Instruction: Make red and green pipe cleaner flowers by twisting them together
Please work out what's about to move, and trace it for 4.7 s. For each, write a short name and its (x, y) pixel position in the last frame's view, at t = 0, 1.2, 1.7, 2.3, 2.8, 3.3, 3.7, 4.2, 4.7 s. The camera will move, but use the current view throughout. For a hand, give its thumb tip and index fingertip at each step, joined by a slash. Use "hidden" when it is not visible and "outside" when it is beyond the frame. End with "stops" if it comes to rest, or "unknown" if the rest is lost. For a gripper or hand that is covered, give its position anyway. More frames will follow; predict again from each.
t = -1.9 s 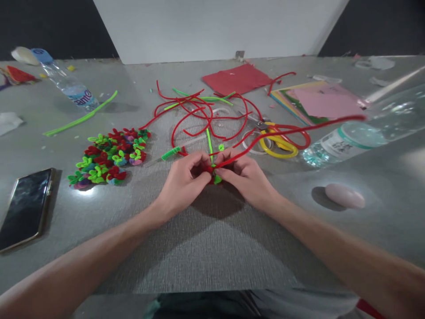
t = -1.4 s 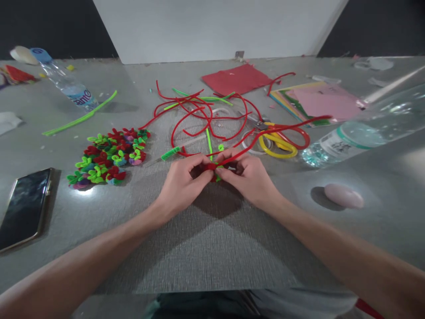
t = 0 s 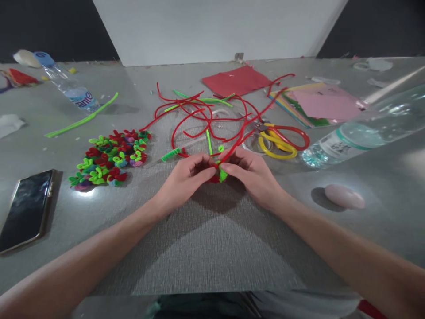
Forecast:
red and green pipe cleaner flower with long red tail: (218, 172) (199, 154) (218, 171) (217, 173) stops
left hand: (218, 170)/(216, 172) (205, 156)/(202, 172) (225, 178)/(218, 180) (219, 169)/(217, 179) (220, 166)/(216, 180) (219, 166)/(219, 175) (220, 168)/(219, 178) (219, 171)/(215, 179) (218, 171)/(215, 180)
right hand: (219, 165)/(219, 164) (224, 155)/(229, 163) (217, 173)/(219, 168) (216, 175)/(217, 171) (220, 170)/(218, 167) (220, 168)/(218, 167) (220, 171)/(219, 170) stops

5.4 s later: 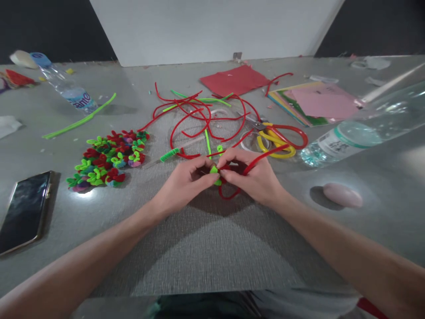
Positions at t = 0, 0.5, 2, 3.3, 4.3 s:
red and green pipe cleaner flower with long red tail: (217, 174) (216, 171) (213, 158) (218, 175) (217, 175)
left hand: (220, 174)/(216, 179) (220, 173)/(216, 173) (209, 169)/(208, 156) (211, 169)/(206, 152) (217, 173)/(217, 179)
right hand: (222, 174)/(220, 172) (219, 169)/(222, 166) (236, 149)/(235, 144) (223, 176)/(219, 174) (222, 172)/(222, 175)

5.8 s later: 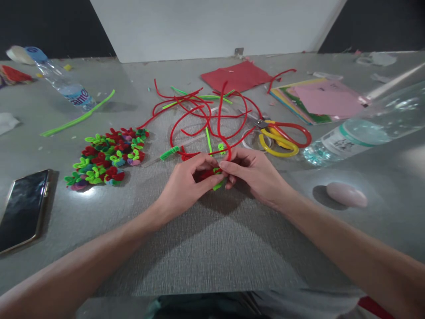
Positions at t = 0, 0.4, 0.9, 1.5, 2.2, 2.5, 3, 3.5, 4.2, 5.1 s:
left hand: (226, 176)/(222, 173) (219, 170)/(218, 168) (221, 166)/(209, 163) (226, 173)/(214, 168) (217, 166)/(213, 164) (216, 167)/(212, 165) (216, 167)/(212, 160) (214, 166)/(214, 164) (212, 167)/(217, 166) (213, 166)/(218, 167)
right hand: (217, 164)/(225, 171) (220, 160)/(225, 167) (217, 170)/(216, 167) (219, 171)/(219, 173) (221, 169)/(221, 173) (222, 170)/(223, 174) (220, 163)/(220, 168) stops

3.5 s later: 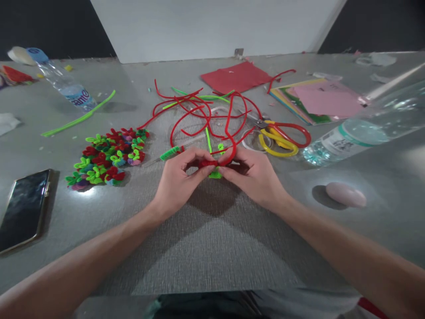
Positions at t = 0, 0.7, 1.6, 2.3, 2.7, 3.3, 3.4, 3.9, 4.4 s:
red and green pipe cleaner flower with long red tail: (214, 168) (215, 170) (216, 169) (217, 182) (214, 169) (214, 168) stops
left hand: (215, 166)/(214, 164) (212, 167)/(217, 166) (213, 166)/(218, 167) (220, 181)/(218, 170) (215, 167)/(213, 161) (218, 167)/(210, 162) (217, 165)/(210, 164) (214, 164)/(208, 165) (213, 168)/(209, 160)
right hand: (217, 169)/(219, 168) (219, 169)/(219, 169) (220, 168)/(218, 169) (217, 165)/(221, 169) (220, 158)/(227, 165) (222, 155)/(229, 164) (221, 156)/(229, 164) (219, 160)/(227, 167) (217, 169)/(216, 169)

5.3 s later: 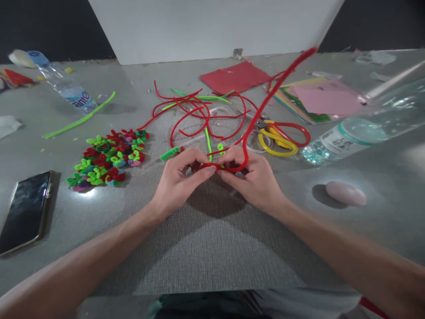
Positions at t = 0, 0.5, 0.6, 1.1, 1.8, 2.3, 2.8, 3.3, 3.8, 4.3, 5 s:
red and green pipe cleaner flower with long red tail: (214, 167) (215, 167) (213, 165) (213, 165) (217, 164) (215, 166) (213, 166) (215, 171) (203, 162) (198, 167) (199, 164)
left hand: (214, 167)/(210, 172) (211, 163)/(213, 170) (211, 164)/(214, 165) (213, 164)/(212, 166) (212, 161)/(214, 168) (216, 168)/(216, 170) (214, 169)/(216, 169) (214, 169)/(216, 167) (218, 165)/(216, 160) (216, 164)/(211, 170) (210, 155)/(210, 167)
right hand: (217, 170)/(219, 173) (218, 169)/(218, 171) (218, 168)/(218, 170) (217, 167)/(218, 170) (221, 166)/(223, 167) (220, 166)/(222, 168) (217, 168)/(221, 170) (218, 160)/(224, 167) (221, 163)/(226, 165) (222, 168)/(236, 166) (229, 166)/(240, 157)

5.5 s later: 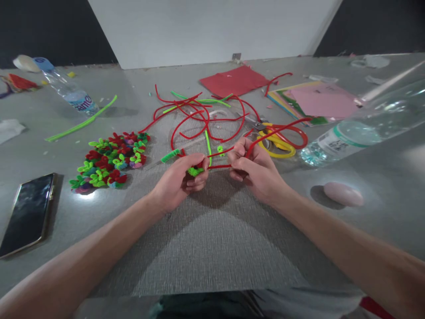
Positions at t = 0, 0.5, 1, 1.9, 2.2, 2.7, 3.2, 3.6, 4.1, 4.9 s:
red and green pipe cleaner flower with long red tail: (197, 168) (203, 165) (209, 172) (216, 173) (216, 173) (217, 174) (219, 172) (218, 170) (216, 168) (205, 172)
left hand: (207, 156)/(205, 171) (205, 171)/(208, 166) (209, 179)/(213, 173) (216, 165)/(214, 176) (216, 164)/(215, 177) (219, 164)/(215, 176) (219, 169)/(216, 173) (221, 174)/(218, 169) (221, 176)/(219, 168) (219, 176)/(216, 178)
right hand: (231, 165)/(244, 157) (233, 167)/(239, 158) (214, 178)/(215, 180) (215, 174)/(221, 178) (214, 176)/(223, 176) (214, 168)/(222, 169) (219, 163)/(228, 164) (219, 161)/(218, 161) (219, 160)/(214, 160) (219, 165)/(218, 163)

